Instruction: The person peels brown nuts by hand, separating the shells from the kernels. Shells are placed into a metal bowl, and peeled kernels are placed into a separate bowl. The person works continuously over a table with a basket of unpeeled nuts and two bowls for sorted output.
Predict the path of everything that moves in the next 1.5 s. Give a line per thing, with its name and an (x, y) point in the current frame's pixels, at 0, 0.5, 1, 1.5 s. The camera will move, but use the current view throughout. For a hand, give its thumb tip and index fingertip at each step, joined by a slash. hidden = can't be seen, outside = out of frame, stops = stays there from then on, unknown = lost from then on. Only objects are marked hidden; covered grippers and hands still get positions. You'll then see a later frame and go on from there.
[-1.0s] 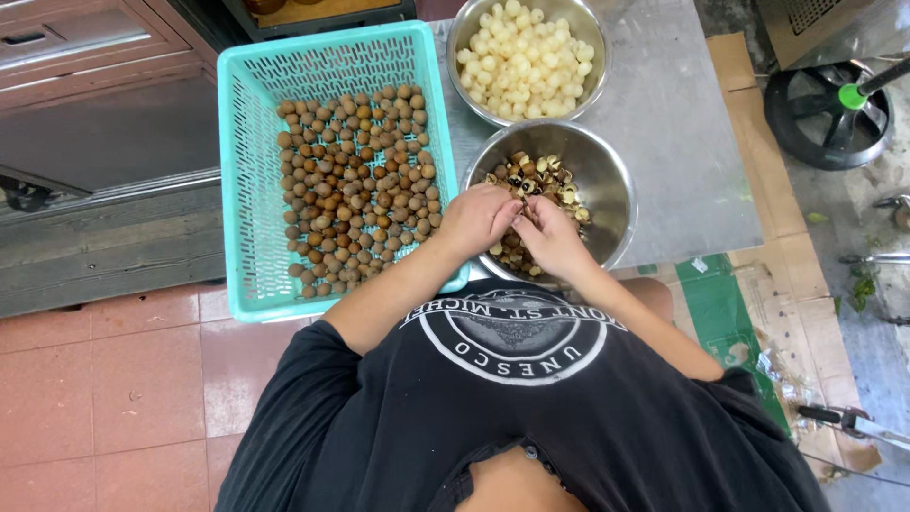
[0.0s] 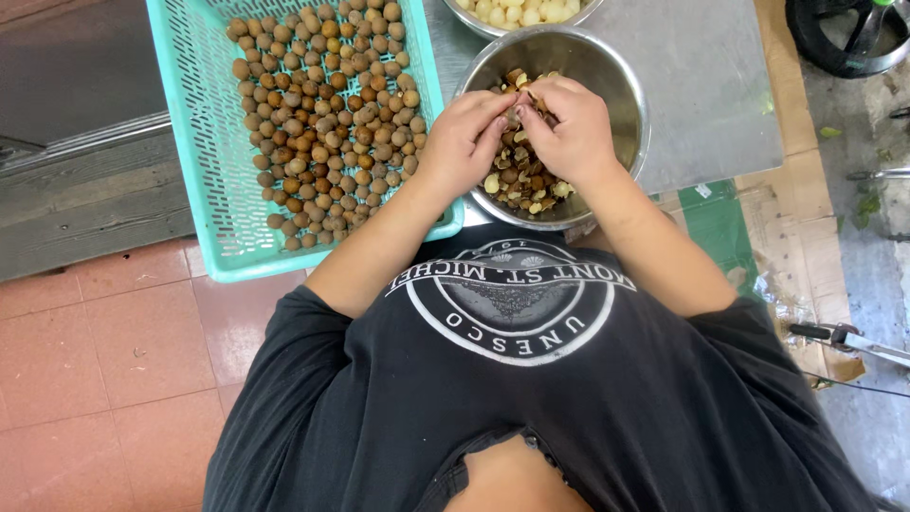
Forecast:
round nut with pale kernel (longan): (519, 102) (480, 78) (508, 113) hidden
left hand: (501, 123)/(513, 97) (477, 93)/(477, 64) (488, 112)/(495, 103) (464, 97)/(455, 55)
right hand: (525, 109)/(526, 102) (528, 123)/(537, 108) (533, 124)/(512, 86) (590, 72)/(602, 2)

